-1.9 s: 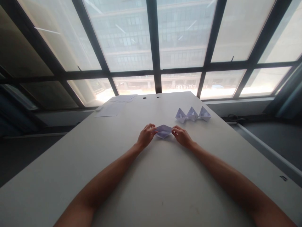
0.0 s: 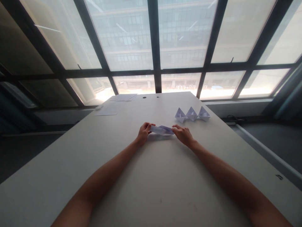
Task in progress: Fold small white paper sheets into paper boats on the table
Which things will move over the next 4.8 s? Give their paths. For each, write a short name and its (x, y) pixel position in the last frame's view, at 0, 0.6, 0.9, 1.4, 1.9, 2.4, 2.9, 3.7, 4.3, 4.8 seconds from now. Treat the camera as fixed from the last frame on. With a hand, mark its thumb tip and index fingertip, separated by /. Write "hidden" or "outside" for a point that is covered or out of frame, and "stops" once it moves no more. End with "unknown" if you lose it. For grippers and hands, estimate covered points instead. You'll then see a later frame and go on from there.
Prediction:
white origami paper boat: (162, 131) (162, 130) (163, 130) (158, 133) (169, 122) (162, 131) (166, 135) (166, 132) (164, 130) (157, 131)
left hand: (152, 124)/(151, 126) (151, 124)/(151, 126) (149, 123)/(149, 125) (147, 123)/(147, 125) (150, 123)/(148, 119) (159, 131)/(159, 133) (160, 137)/(163, 139) (156, 130)/(158, 128) (155, 129)/(157, 125) (142, 125)/(142, 122)
right hand: (175, 131)/(171, 131) (175, 128)/(173, 129) (177, 124)/(177, 126) (169, 134)/(170, 130) (171, 133)/(170, 135) (166, 139)/(165, 140) (167, 131)/(169, 131) (181, 123)/(178, 126) (173, 128)/(173, 131) (174, 129)/(175, 132)

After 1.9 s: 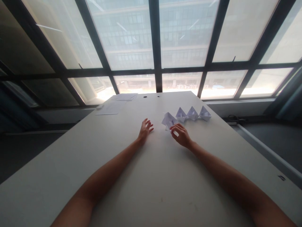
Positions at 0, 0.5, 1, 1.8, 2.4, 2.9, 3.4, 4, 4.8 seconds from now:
white origami paper boat: (169, 121) (163, 130) (167, 135) (167, 132) (164, 130) (158, 130) (156, 143) (151, 149) (148, 154)
left hand: (151, 122)/(149, 119) (159, 131)/(160, 132) (160, 136)/(164, 139) (157, 129)/(159, 127) (156, 128)/(157, 125) (143, 124)/(143, 121) (159, 142)/(165, 134) (159, 143)/(154, 134) (154, 129)/(152, 126)
right hand: (171, 132)/(171, 134) (166, 138)/(165, 140) (168, 130)/(170, 131) (182, 122)/(179, 126) (174, 127)/(174, 131) (175, 128)/(175, 132) (170, 134)/(170, 134) (173, 133)/(172, 133) (170, 134)/(169, 132)

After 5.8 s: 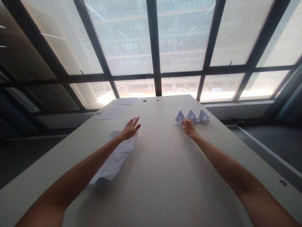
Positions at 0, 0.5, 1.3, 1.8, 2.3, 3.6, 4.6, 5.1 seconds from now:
white origami paper boat: (118, 156) (109, 156) stops
white origami paper boat: (180, 117) (158, 130) (163, 140) (158, 133) (157, 131) (164, 143) (166, 131) (163, 128)
left hand: (141, 125)/(139, 118) (157, 129)/(159, 129) (161, 135)/(163, 138) (153, 129)/(153, 134) (152, 127)/(153, 131) (157, 130)/(155, 130) (150, 125)/(151, 128) (146, 122)/(144, 118)
right hand: (182, 124)/(180, 122) (159, 139)/(160, 143) (170, 130)/(171, 132) (174, 129)/(174, 130) (168, 137)/(167, 138) (169, 134)/(168, 136) (178, 126)/(177, 128) (181, 124)/(180, 126)

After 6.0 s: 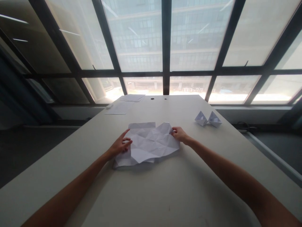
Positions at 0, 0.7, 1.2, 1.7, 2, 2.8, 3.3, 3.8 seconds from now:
white origami paper boat: (152, 143) (143, 153) (142, 150) (141, 150) (140, 150) (140, 162) stops
white origami paper boat: (201, 119) (201, 119) (201, 119) (201, 119) (201, 119) (201, 119) (202, 118) (168, 134)
left hand: (133, 140)/(130, 130) (130, 135)/(136, 136) (135, 145)/(138, 136) (133, 145)/(136, 143) (131, 133)/(132, 132) (169, 127)/(171, 129) (170, 134)/(171, 136) (169, 127)/(169, 132)
right hand: (170, 135)/(168, 134) (153, 130)/(151, 133) (157, 124)/(158, 121) (147, 144)/(149, 139) (145, 152)/(145, 141) (168, 139)/(165, 140) (200, 122)/(199, 123) (174, 136)/(172, 134)

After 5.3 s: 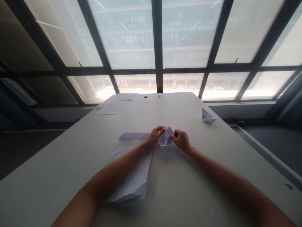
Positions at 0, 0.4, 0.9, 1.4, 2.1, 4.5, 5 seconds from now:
white origami paper boat: (167, 137) (172, 136) (176, 129) (174, 129) (174, 132) (170, 129) (167, 127)
left hand: (166, 129)/(165, 132) (171, 137)/(170, 136) (173, 140)/(169, 141) (169, 135)/(166, 136) (165, 131)/(163, 129) (153, 121)/(156, 124) (152, 121)/(155, 125)
right hand: (173, 134)/(174, 138) (179, 130)/(179, 134) (184, 126)/(185, 130) (183, 127)/(184, 131) (183, 128)/(185, 132) unknown

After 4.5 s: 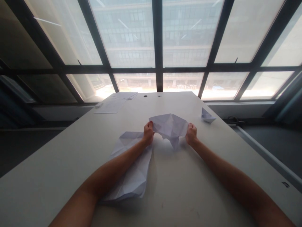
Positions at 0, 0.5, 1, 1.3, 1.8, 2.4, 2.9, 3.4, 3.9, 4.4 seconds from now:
white origami paper boat: (170, 127) (166, 126) (172, 123) (174, 123) (178, 123) (169, 126) (165, 121) (132, 153) (128, 167) (132, 162)
left hand: (153, 120)/(155, 123) (152, 120)/(155, 124) (155, 120)/(156, 122) (168, 132)/(163, 122) (160, 125)/(160, 119) (160, 124)/(159, 120) (153, 128)/(157, 124) (121, 204)/(133, 165) (135, 157)/(139, 144) (135, 145)/(136, 137)

